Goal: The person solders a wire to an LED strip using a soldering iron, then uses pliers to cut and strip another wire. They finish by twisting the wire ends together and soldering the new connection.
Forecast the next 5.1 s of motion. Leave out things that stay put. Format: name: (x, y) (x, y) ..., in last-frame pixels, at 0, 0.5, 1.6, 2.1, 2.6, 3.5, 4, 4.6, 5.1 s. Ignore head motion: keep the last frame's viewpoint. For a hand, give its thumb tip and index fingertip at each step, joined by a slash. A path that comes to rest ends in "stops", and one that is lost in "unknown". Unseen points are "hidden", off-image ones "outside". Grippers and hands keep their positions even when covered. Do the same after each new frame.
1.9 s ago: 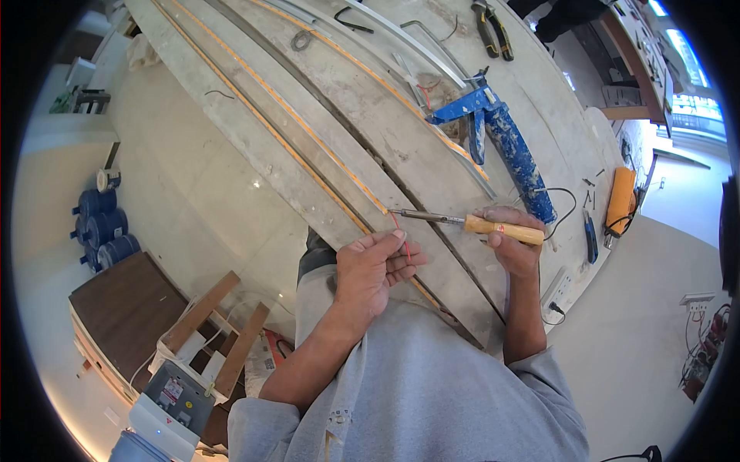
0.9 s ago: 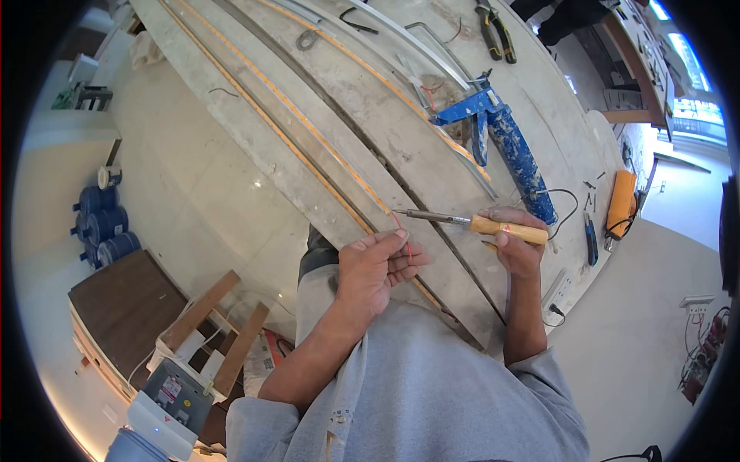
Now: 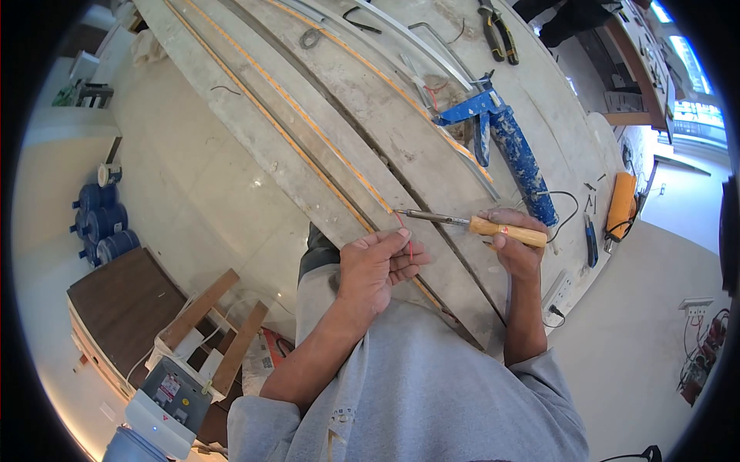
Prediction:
soldering iron with wooden handle: (472, 224) (491, 232) (474, 224) stops
right hand: (498, 237)/(492, 214) (516, 245)/(511, 222) (499, 240)/(494, 214) stops

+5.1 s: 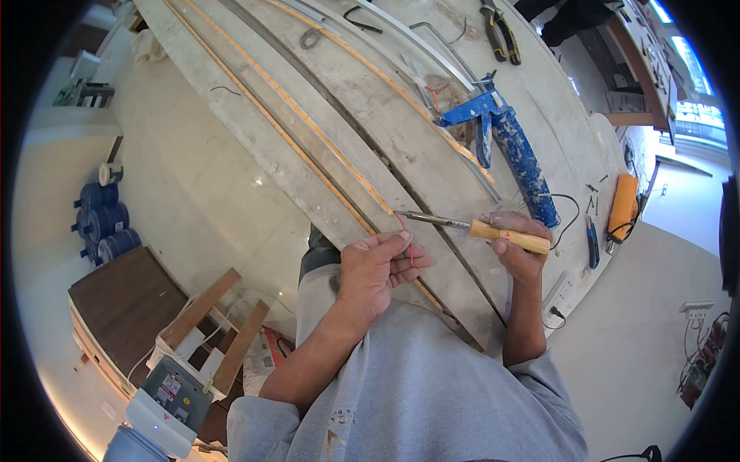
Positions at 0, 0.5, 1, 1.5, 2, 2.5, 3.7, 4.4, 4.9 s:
soldering iron with wooden handle: (474, 228) (478, 227) (495, 217) (495, 218) (494, 218) (501, 221) (503, 223) (517, 217) (515, 256)
short red wire: (405, 233) (405, 233) (404, 234) (404, 234) (399, 232) (389, 231) (390, 231) (302, 191) (323, 209)
left hand: (407, 229)/(411, 237) (407, 229)/(411, 237) (406, 229)/(411, 236) (406, 229)/(410, 236) (408, 231)/(411, 237) (405, 231)/(405, 235) (403, 231)/(404, 235) (314, 198)/(315, 195) (322, 211)/(327, 205)
right hand: (497, 243)/(494, 219) (501, 242)/(498, 217) (524, 230)/(514, 208) (524, 230)/(514, 209) (524, 232)/(515, 209) (519, 236)/(514, 214) (522, 239)/(515, 215) (545, 238)/(537, 214) (531, 288)/(536, 264)

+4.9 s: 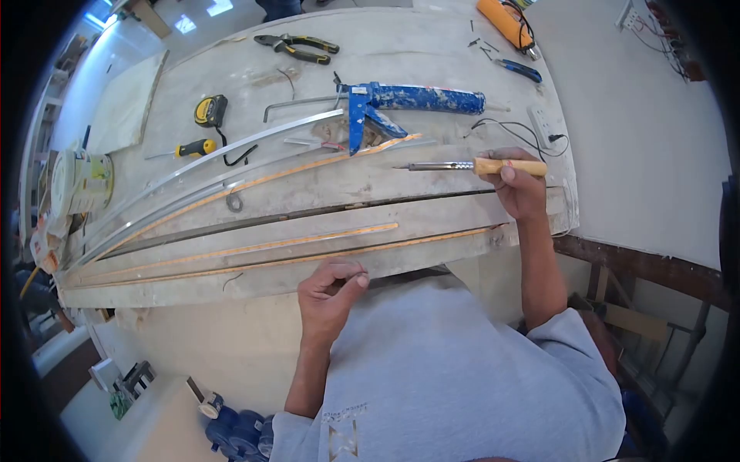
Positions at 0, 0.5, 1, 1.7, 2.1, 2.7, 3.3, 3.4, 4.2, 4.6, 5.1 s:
soldering iron with wooden handle: (476, 165) (487, 186) (460, 157) (457, 149) (450, 160) (479, 130) (406, 39) (386, 41) (360, 50) stops
short red wire: (362, 271) (408, 265) (371, 286) (304, 187) stops
small coil of solder wire: (234, 202) (234, 202) (234, 202) (234, 202) (227, 204) (282, 229) (318, 272) (314, 283) (321, 267) (363, 261) (400, 256)
left hand: (363, 276)/(362, 271) (413, 266)/(415, 266) (375, 289)/(373, 286) (283, 194)/(278, 184) (230, 200)/(219, 199) (280, 224)/(276, 219) (318, 268)/(313, 264) (313, 280)/(307, 276) (312, 271)/(313, 264) (357, 268)/(353, 257) (392, 260)/(401, 248)
right hand: (506, 169)/(493, 153) (511, 186)/(498, 171) (484, 151)/(468, 138) (489, 145)/(475, 132) (484, 159)/(470, 144) (516, 131)/(502, 128) (415, 11)/(417, 24) (385, 15)/(396, 25) (363, 47)/(378, 57) (378, 267)/(367, 252) (432, 243)/(431, 236)

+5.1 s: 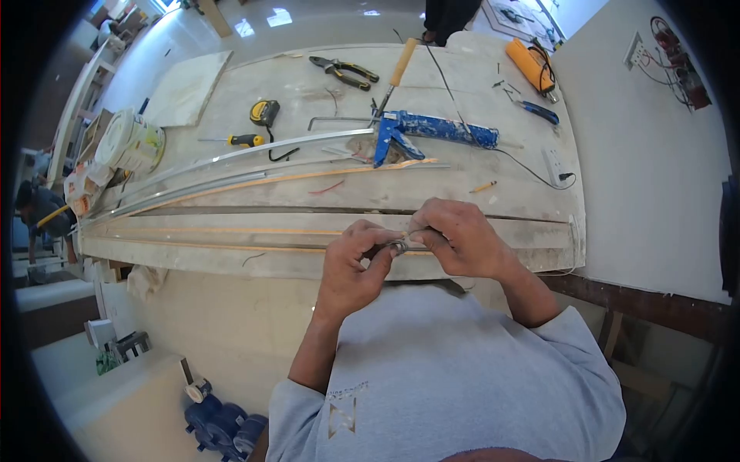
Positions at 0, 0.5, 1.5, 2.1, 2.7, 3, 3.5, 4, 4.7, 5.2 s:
soldering iron with wooden handle: (394, 83) (394, 83) (394, 83) (487, 66) (490, 168) (465, 170) (434, 179) (436, 185) stops
small coil of solder wire: (398, 246) (391, 254) (309, 233) (330, 235) (440, 276) (447, 262) (450, 251) stops
left hand: (389, 246)/(397, 236) (388, 249)/(395, 227) (323, 228)/(327, 222) (342, 233)/(345, 226) (429, 257)/(429, 257) (427, 248)/(432, 247) (426, 239)/(431, 237) stops
right hand: (422, 233)/(421, 227) (424, 235)/(425, 225) (405, 87)/(416, 83) (511, 69)/(499, 64) (514, 152)/(499, 144) (481, 148)/(466, 148) (444, 155)/(435, 156) (447, 163)/(439, 162) stops

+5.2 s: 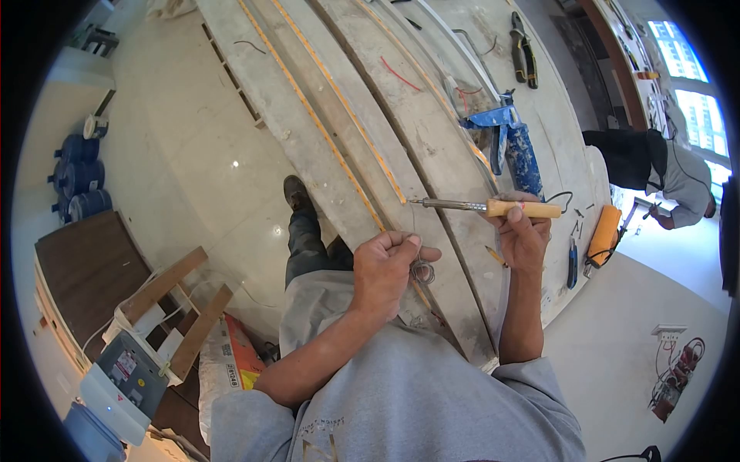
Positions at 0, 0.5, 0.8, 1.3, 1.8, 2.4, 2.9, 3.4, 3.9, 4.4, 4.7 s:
right hand: (516, 207)/(511, 196) (515, 207)/(510, 195) (513, 206)/(510, 197) (513, 207)/(509, 196) (511, 209)/(507, 196) (506, 220)/(506, 202) stops

